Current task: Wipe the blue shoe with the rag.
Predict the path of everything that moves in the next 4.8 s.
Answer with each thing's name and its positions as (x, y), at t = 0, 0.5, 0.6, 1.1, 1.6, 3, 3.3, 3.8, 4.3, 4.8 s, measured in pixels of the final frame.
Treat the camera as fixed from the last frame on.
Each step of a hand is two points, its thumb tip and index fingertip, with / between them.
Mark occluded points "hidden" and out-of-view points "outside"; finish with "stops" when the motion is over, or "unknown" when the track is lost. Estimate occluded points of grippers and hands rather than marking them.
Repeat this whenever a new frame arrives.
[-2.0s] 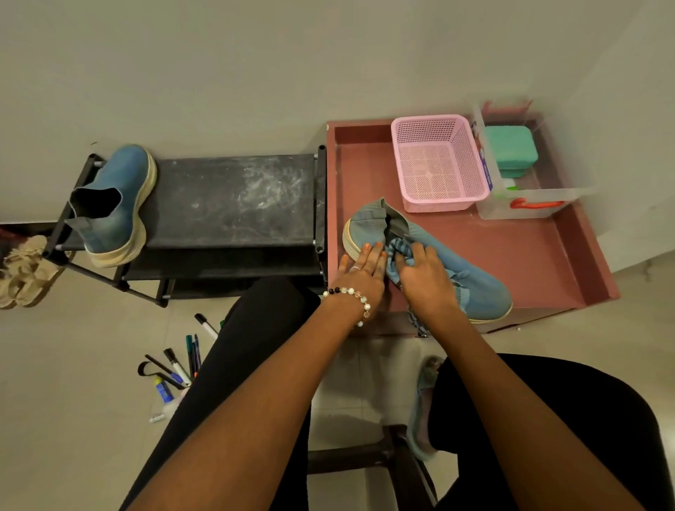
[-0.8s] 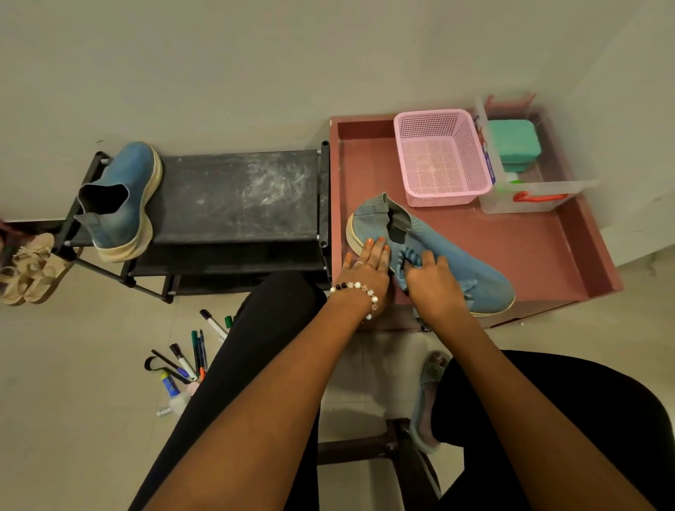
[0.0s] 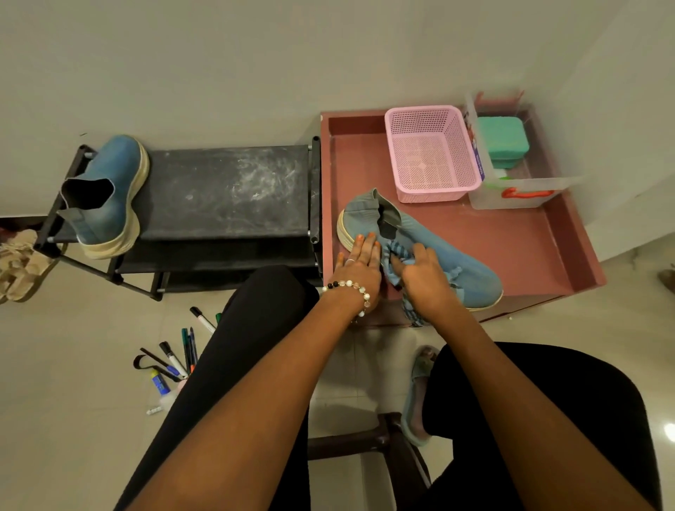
blue checked rag: (403, 263) (404, 264) (398, 260) (397, 263) (421, 290) (409, 263) (423, 288) (413, 277) (397, 267) (441, 292)
left hand: (365, 281)/(374, 237) (366, 284)/(373, 237) (365, 285)/(373, 237) (363, 286)/(372, 237) (360, 287)/(373, 236) (376, 281)/(391, 252) (371, 292)/(390, 252) (373, 288)/(390, 248) (367, 270)/(376, 239) (363, 271)/(376, 235)
right hand: (403, 283)/(403, 260) (411, 275)/(406, 266) (403, 270)/(398, 256) (407, 269)/(403, 262) (423, 288)/(415, 281) (410, 271)/(406, 250) (435, 295)/(432, 282) (416, 282)/(409, 267) (396, 265)/(394, 249) (441, 286)/(448, 290)

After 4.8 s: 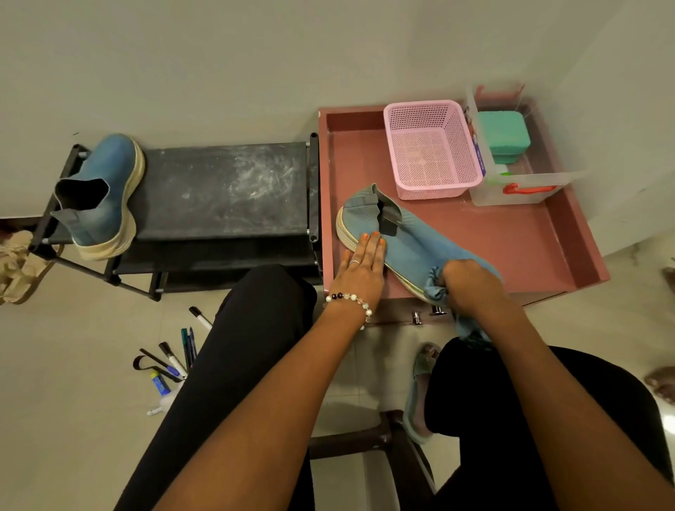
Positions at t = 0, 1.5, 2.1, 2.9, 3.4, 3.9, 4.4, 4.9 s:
blue slip-on shoe: (416, 248) (412, 228) (417, 248) (429, 249) (404, 238) (409, 235) (440, 226) (418, 235)
blue checked rag: (443, 290) (436, 286) (465, 297) (511, 254) (456, 240) (455, 230) (403, 234) (485, 221)
left hand: (364, 270)/(377, 233) (429, 270)/(423, 255) (372, 245)/(389, 214) (386, 259)/(391, 242) (359, 257)/(363, 208) (350, 251)/(358, 206) (329, 253)/(358, 206) (341, 254)/(361, 209)
right hand: (443, 284)/(451, 288) (452, 270)/(444, 258) (459, 290)/(463, 279) (527, 239)/(537, 221) (432, 271)/(442, 224) (449, 283)/(452, 241) (368, 277)/(366, 221) (481, 254)/(493, 218)

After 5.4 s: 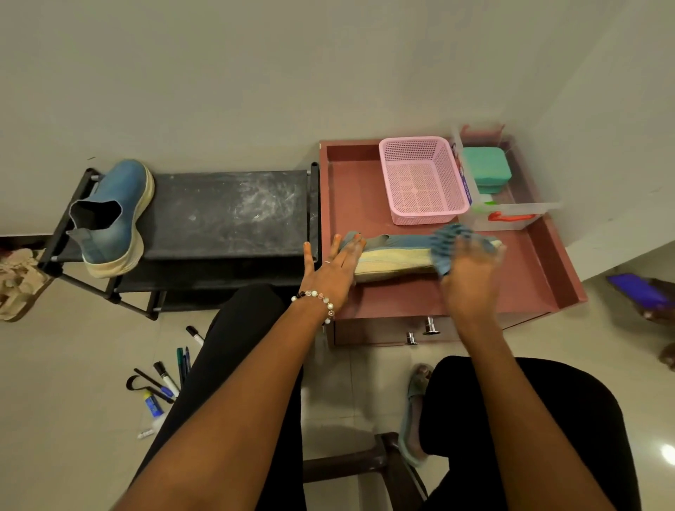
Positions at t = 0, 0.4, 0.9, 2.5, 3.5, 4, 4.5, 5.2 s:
blue slip-on shoe: (411, 256) (401, 255) (407, 254) (422, 243) (392, 255) (418, 249) (407, 248) (406, 248)
blue checked rag: (454, 245) (444, 252) (450, 247) (376, 252) (423, 244) (463, 238) (451, 249) (450, 242)
left hand: (329, 276)/(360, 232) (331, 275)/(358, 233) (338, 279)/(358, 231) (353, 252)/(347, 256) (349, 289)/(353, 239) (375, 275)/(371, 237) (368, 269)/(368, 233) (366, 269)/(368, 231)
right hand: (445, 270)/(467, 235) (425, 285)/(439, 248) (429, 276)/(448, 241) (357, 302)/(357, 273) (408, 277)/(412, 256) (461, 267)/(470, 249) (430, 304)/(422, 259) (427, 278)/(433, 243)

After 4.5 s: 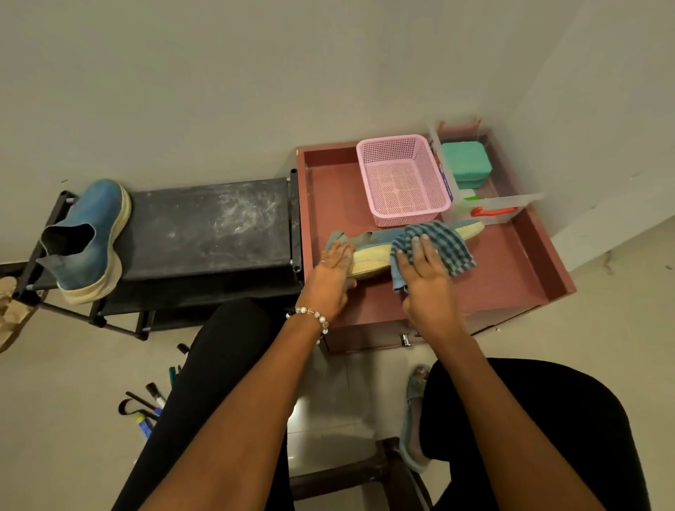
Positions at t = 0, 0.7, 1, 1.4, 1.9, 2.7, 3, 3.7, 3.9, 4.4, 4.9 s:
blue slip-on shoe: (388, 251) (388, 250) (404, 248) (388, 252) (378, 255) (426, 244) (398, 253) (407, 250) (408, 258) (397, 266) (398, 268)
blue checked rag: (432, 249) (431, 242) (461, 234) (421, 246) (415, 256) (390, 254) (427, 252) (480, 265) (503, 264) (421, 289) (417, 295)
left hand: (350, 275)/(348, 238) (348, 275)/(347, 236) (349, 275)/(350, 235) (347, 277)/(350, 237) (345, 283)/(354, 242) (340, 282)/(350, 242) (347, 281)/(351, 242) (331, 282)/(349, 249) (332, 279)/(345, 261) (359, 316)/(364, 300) (371, 299)/(373, 275)
right hand: (416, 306)/(404, 261) (411, 280)/(414, 244) (458, 259)/(467, 233) (404, 288)/(416, 256) (392, 284)/(408, 246) (374, 292)/(383, 252) (441, 271)/(453, 230) (498, 251)/(495, 232) (520, 260)/(515, 242) (401, 321)/(387, 280) (396, 322)/(398, 300)

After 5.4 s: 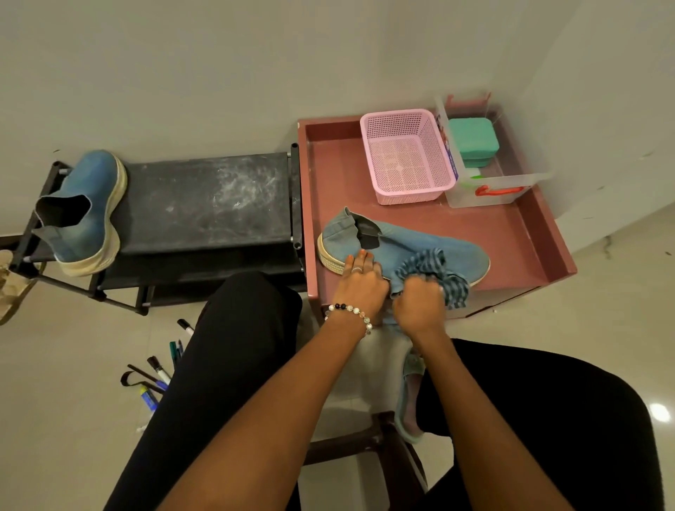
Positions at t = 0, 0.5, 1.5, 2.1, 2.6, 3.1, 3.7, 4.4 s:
blue checked rag: (430, 274) (439, 274) (451, 272) (437, 273) (433, 273) (477, 275) (456, 277) (425, 271)
right hand: (406, 294)/(411, 293) (412, 287)/(417, 293) (422, 291)/(430, 291) (414, 294)/(417, 282) (404, 290)/(412, 290) (447, 291)/(448, 290) (419, 291)/(419, 291) (398, 285)/(396, 271)

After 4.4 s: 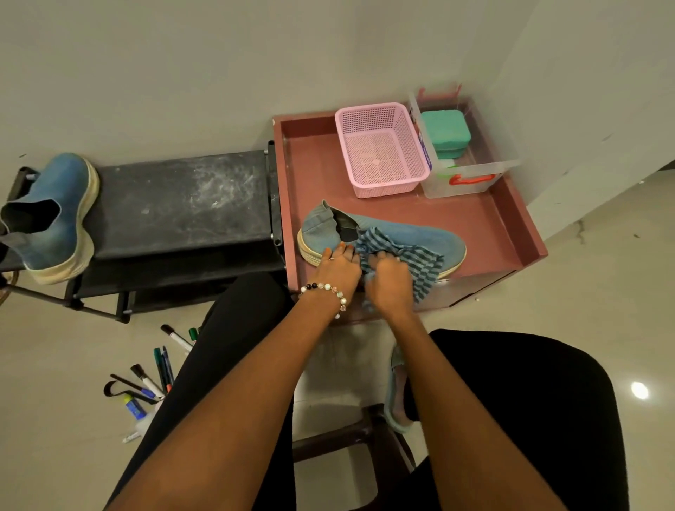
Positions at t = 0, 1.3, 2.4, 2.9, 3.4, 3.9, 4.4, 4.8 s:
blue slip-on shoe: (382, 234) (375, 241) (385, 248) (383, 254) (361, 256) (331, 228) (344, 227) (353, 235)
blue checked rag: (403, 260) (421, 259) (449, 259) (455, 258) (441, 267) (373, 238) (378, 263) (382, 273)
left hand: (345, 268)/(355, 242) (346, 269)/(356, 243) (356, 268)/(353, 246) (329, 289)/(330, 285) (317, 248)/(322, 242) (330, 273)/(337, 244) (321, 274)/(331, 247) (324, 273)/(333, 244)
right hand: (378, 276)/(375, 263) (401, 275)/(402, 269) (431, 287)/(439, 274) (464, 258)/(459, 249) (446, 247)/(442, 243) (367, 268)/(357, 241) (355, 283)/(350, 251) (370, 299)/(355, 266)

